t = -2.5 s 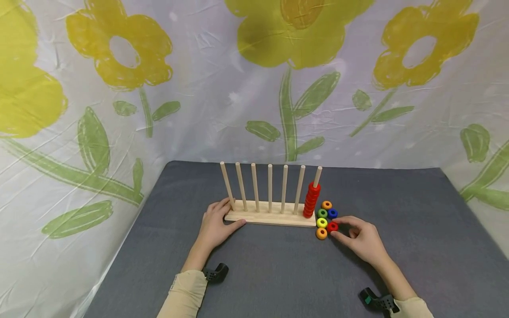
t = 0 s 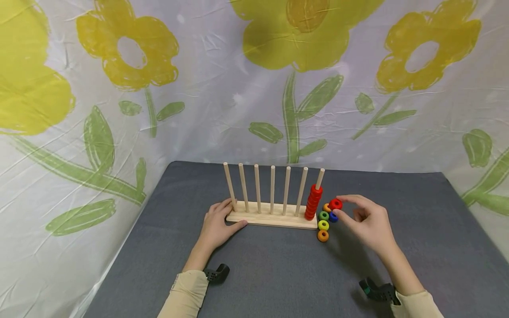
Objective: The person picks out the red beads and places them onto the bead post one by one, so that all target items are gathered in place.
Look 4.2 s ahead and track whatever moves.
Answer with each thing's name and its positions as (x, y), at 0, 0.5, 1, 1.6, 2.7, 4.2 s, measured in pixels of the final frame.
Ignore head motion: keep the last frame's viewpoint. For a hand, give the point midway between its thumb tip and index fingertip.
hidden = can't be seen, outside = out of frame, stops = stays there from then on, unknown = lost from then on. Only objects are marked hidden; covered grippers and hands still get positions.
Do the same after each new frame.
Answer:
red wooden ring bead: (336, 204) (334, 198) (332, 187) (330, 176) (324, 169) (318, 185)
right hand: (327, 205) (327, 199) (325, 188) (322, 176) (316, 170) (314, 172)

